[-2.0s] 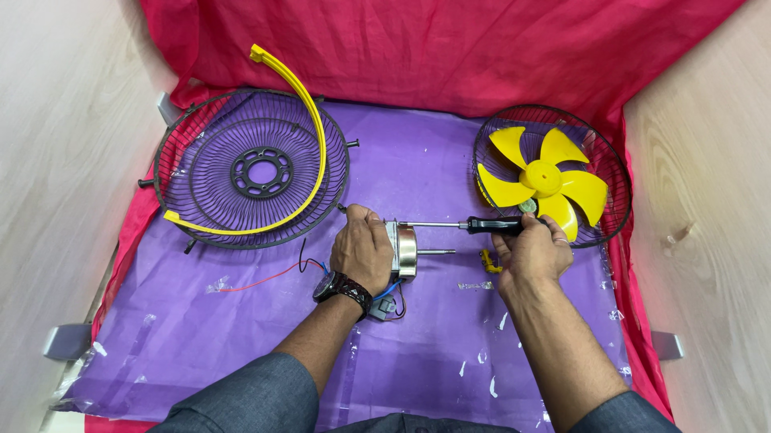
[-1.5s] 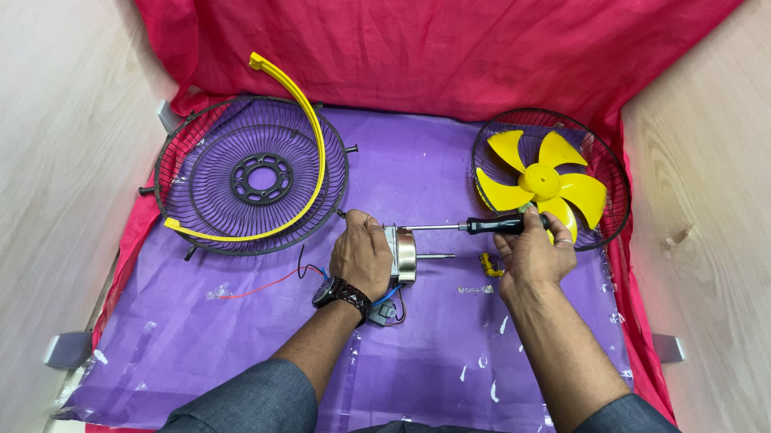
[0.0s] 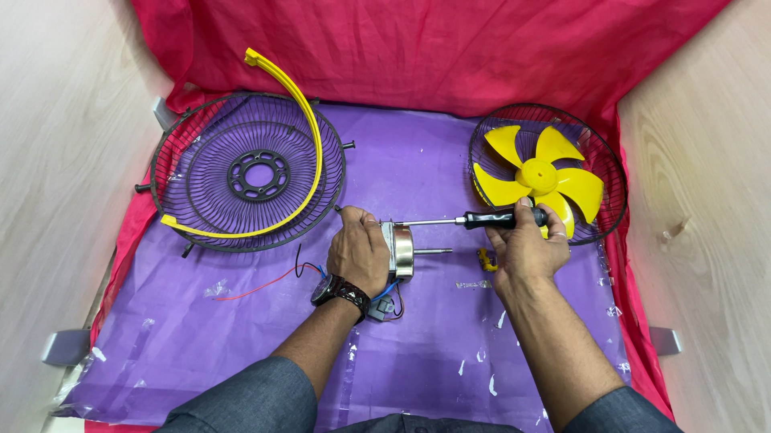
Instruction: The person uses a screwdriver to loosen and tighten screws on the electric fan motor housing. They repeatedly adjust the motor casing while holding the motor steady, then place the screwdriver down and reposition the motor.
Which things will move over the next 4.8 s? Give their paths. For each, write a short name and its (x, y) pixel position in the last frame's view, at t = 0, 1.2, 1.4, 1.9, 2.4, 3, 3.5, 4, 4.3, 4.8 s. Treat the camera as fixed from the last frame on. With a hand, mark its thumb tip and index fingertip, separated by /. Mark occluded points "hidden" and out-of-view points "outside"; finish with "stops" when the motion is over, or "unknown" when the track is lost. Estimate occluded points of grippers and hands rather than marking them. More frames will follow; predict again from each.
black-handled screwdriver: (472, 220) (485, 221) (510, 220) (473, 259) (451, 268) (466, 287) stops
right hand: (524, 201)/(536, 205) (539, 205)/(551, 203) (563, 185)/(560, 192) (446, 203)/(473, 180) (435, 209)/(444, 189) (400, 225)/(400, 220) (400, 226)/(403, 225) stops

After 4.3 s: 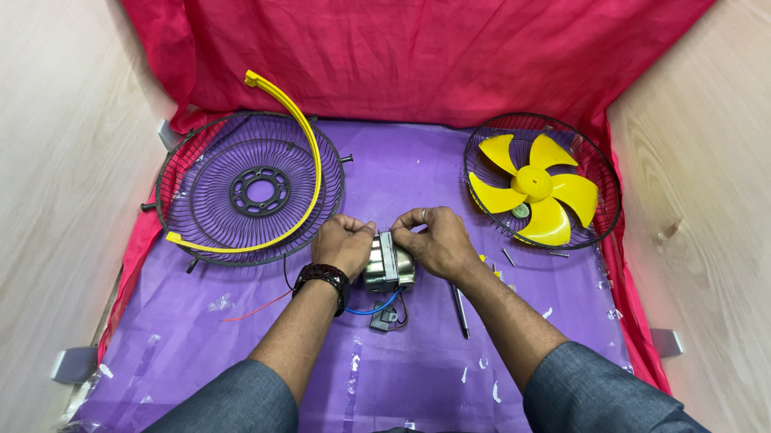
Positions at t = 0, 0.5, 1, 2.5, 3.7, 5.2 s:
left hand: (372, 228)/(366, 234) (363, 212)/(370, 233) (368, 228)/(369, 232) (364, 237)/(368, 236) (365, 208)/(364, 206) (409, 233)/(389, 227)
right hand: (397, 234)/(398, 234) (396, 234)/(398, 234) (397, 233)/(398, 233) (400, 240)/(398, 231) (420, 233)/(420, 232) (514, 264)/(513, 264)

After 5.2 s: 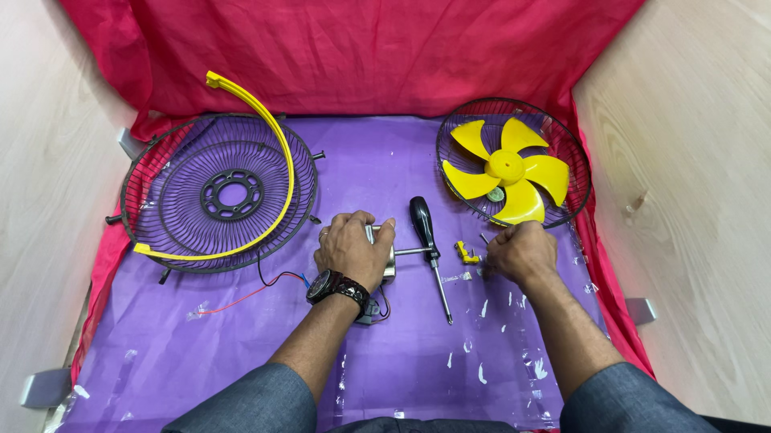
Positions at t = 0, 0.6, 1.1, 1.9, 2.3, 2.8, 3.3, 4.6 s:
metal fan motor with wires: (381, 256) (380, 257) (375, 253) (369, 253) (367, 253) (373, 220) (375, 223) (374, 257)
left hand: (391, 227)/(370, 223) (390, 226)/(372, 226) (376, 217)/(356, 208) (370, 294)/(362, 225) (372, 293)/(359, 229) (375, 251)/(366, 203) (365, 240)/(373, 202) (373, 215)/(333, 247)
right hand: (495, 249)/(495, 250) (502, 260)/(507, 244) (467, 239)/(464, 233) (402, 259)/(398, 250) (401, 260)/(399, 252) (404, 207)/(394, 199) (394, 203)/(382, 194) (389, 238)/(397, 251)

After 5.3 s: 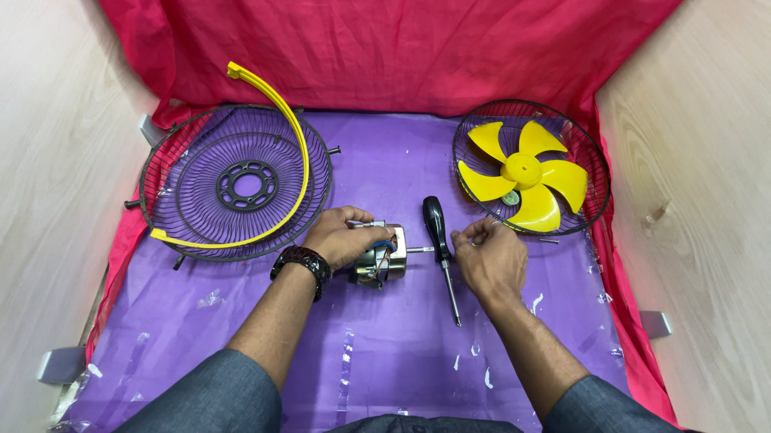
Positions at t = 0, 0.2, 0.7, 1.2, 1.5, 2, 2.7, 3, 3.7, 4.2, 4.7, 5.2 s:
black-handled screwdriver: (443, 261) (443, 261) (443, 261) (444, 261) (466, 217) (486, 205) (458, 217) (458, 217) (458, 214) (457, 221) stops
left hand: (396, 234)/(372, 221) (398, 252)/(375, 215) (370, 226)/(371, 223) stops
right hand: (456, 237)/(467, 240) (456, 249)/(479, 234) (457, 239)/(468, 224) (437, 240)/(451, 195) (468, 195)/(498, 148) (511, 193)/(560, 190) (481, 207)/(533, 204) (481, 206)/(532, 205) (503, 193)/(531, 200) (517, 215)/(530, 214) (525, 212)/(522, 221) (520, 205)/(521, 211)

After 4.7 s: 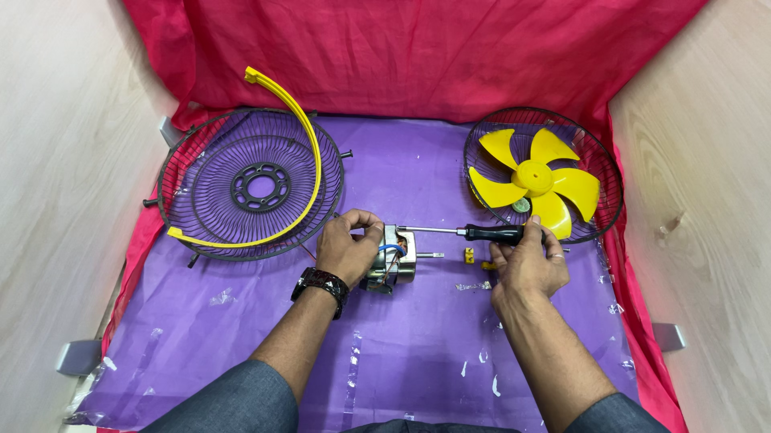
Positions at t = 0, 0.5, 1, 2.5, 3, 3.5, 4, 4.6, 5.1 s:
right hand: (535, 221)/(532, 229) (531, 213)/(531, 219) (539, 210)/(536, 207) (537, 220)/(536, 215) (540, 216)/(539, 212) (536, 217)/(538, 212) (538, 214)/(537, 221) (535, 220)/(539, 215) (545, 220)/(538, 223)

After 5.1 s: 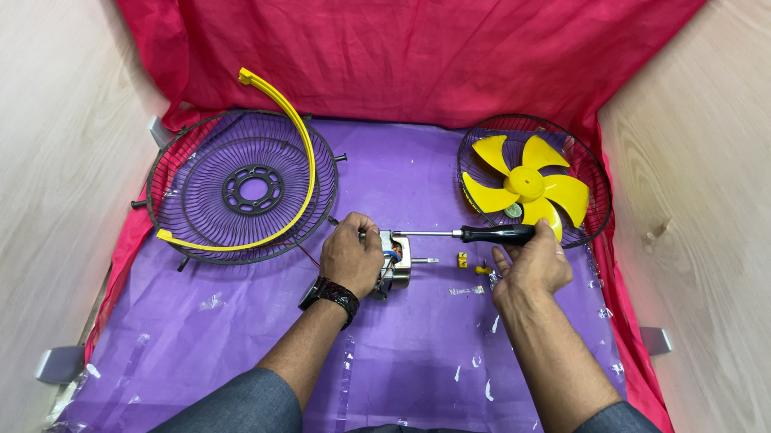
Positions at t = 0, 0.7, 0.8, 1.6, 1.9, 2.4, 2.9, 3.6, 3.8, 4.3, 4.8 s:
right hand: (543, 225)/(535, 228) (542, 229)/(537, 225) (540, 221)/(536, 227) (539, 211)/(536, 211) (536, 216)/(533, 217) (531, 214)/(541, 220) (523, 216)/(525, 226) (523, 216)/(526, 219) (526, 219)/(529, 217) (536, 230)/(530, 225) (540, 214)/(533, 215)

